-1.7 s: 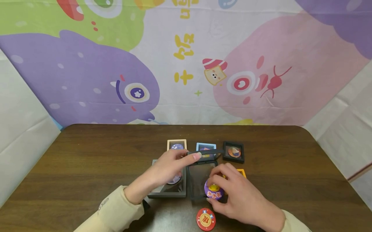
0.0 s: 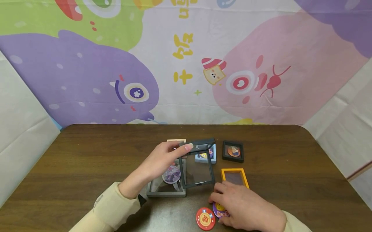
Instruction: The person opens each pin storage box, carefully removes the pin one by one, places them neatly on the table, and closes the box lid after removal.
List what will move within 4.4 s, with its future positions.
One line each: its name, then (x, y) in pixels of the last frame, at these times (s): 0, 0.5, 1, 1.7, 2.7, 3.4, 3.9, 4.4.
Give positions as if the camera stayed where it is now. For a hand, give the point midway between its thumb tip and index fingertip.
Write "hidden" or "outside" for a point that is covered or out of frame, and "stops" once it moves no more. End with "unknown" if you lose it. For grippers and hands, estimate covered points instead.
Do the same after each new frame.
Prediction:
medium black display box: (197, 164) (197, 166) (197, 167) (204, 165) (204, 164) (205, 166) (206, 169) (208, 170)
left hand: (188, 144) (189, 146) (189, 147) (198, 163) (199, 170) (197, 173) (193, 171) (183, 169)
right hand: (212, 207) (209, 184) (211, 186) (216, 177) (213, 173) (214, 181) (213, 184) (214, 186)

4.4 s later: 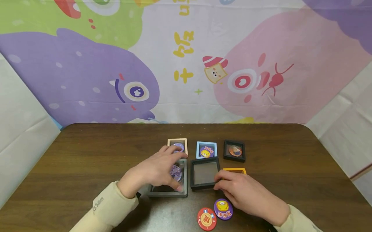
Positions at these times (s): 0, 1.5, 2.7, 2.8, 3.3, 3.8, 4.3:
large gray display box: (169, 179) (169, 179) (173, 175) (175, 172) (194, 173) (201, 172) (203, 174)
large purple and white illustrated pin: (174, 173) (174, 173) (179, 170) (181, 167) (199, 165) (204, 163) (205, 165)
left hand: (184, 169) (170, 171) (168, 165) (169, 164) (186, 170) (191, 172) (194, 178)
right hand: (215, 186) (213, 192) (214, 192) (213, 191) (214, 164) (207, 178) (207, 176)

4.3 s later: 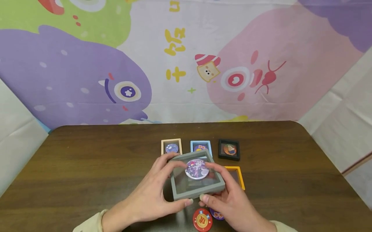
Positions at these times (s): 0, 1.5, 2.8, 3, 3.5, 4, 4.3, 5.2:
large gray display box: (196, 175) (191, 179) (192, 187) (192, 189) (195, 193) (196, 194) (192, 191) (185, 179)
large purple and white illustrated pin: (196, 169) (191, 172) (194, 186) (196, 189) (202, 197) (202, 198) (207, 193) (237, 200)
left hand: (188, 180) (182, 173) (173, 164) (175, 166) (177, 173) (178, 174) (175, 172) (165, 160)
right hand: (201, 177) (198, 177) (199, 184) (192, 196) (193, 202) (194, 202) (198, 199) (225, 203)

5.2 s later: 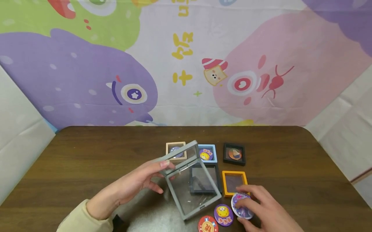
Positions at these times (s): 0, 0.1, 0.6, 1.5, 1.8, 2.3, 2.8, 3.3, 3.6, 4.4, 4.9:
large gray display box: (191, 182) (190, 182) (191, 185) (197, 197) (197, 203) (194, 204) (197, 200) (200, 201) (200, 201) (167, 185) (172, 186)
large purple and white illustrated pin: (243, 206) (244, 207) (245, 215) stops
left hand: (170, 163) (170, 164) (172, 166) (176, 172) (177, 177) (179, 177) (187, 195) (190, 202) (191, 200) (162, 183) (166, 189)
right hand: (231, 209) (232, 210) (236, 221) (229, 212) (220, 222) (212, 224) (220, 211) (220, 211) (220, 210) (235, 163) (233, 160)

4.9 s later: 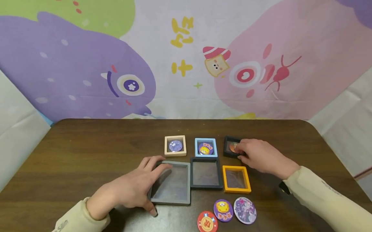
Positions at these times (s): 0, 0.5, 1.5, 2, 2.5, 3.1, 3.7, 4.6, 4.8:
small black display box: (234, 148) (225, 149) (195, 191) (201, 191) (200, 189) (198, 191) (197, 194) stops
orange portrait pin: (235, 148) (226, 150) (196, 190) (201, 190) (200, 189) (199, 192) (199, 195) stops
left hand: (165, 185) (163, 184) (191, 187) (192, 189) (193, 191) (190, 188) (188, 185) (186, 181) (185, 180)
right hand: (234, 155) (226, 160) (198, 200) (200, 185) (200, 181) (199, 181) (198, 183) stops

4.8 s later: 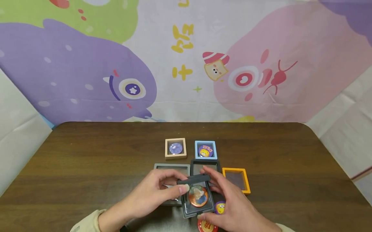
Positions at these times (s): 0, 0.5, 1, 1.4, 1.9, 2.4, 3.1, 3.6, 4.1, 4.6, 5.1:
small black display box: (196, 195) (196, 194) (195, 191) (193, 186) (197, 192) (202, 199) (203, 204) (202, 202) (200, 203) (201, 205) (197, 197)
orange portrait pin: (198, 196) (197, 196) (197, 194) (195, 188) (199, 196) (204, 202) (204, 207) (204, 204) (205, 206) (205, 206) (204, 197)
left hand: (185, 181) (184, 179) (183, 174) (181, 171) (185, 177) (190, 185) (191, 188) (190, 187) (189, 187) (189, 187) (187, 181)
right hand: (198, 185) (198, 185) (198, 184) (202, 182) (199, 194) (192, 205) (192, 211) (194, 208) (196, 208) (197, 209) (198, 198)

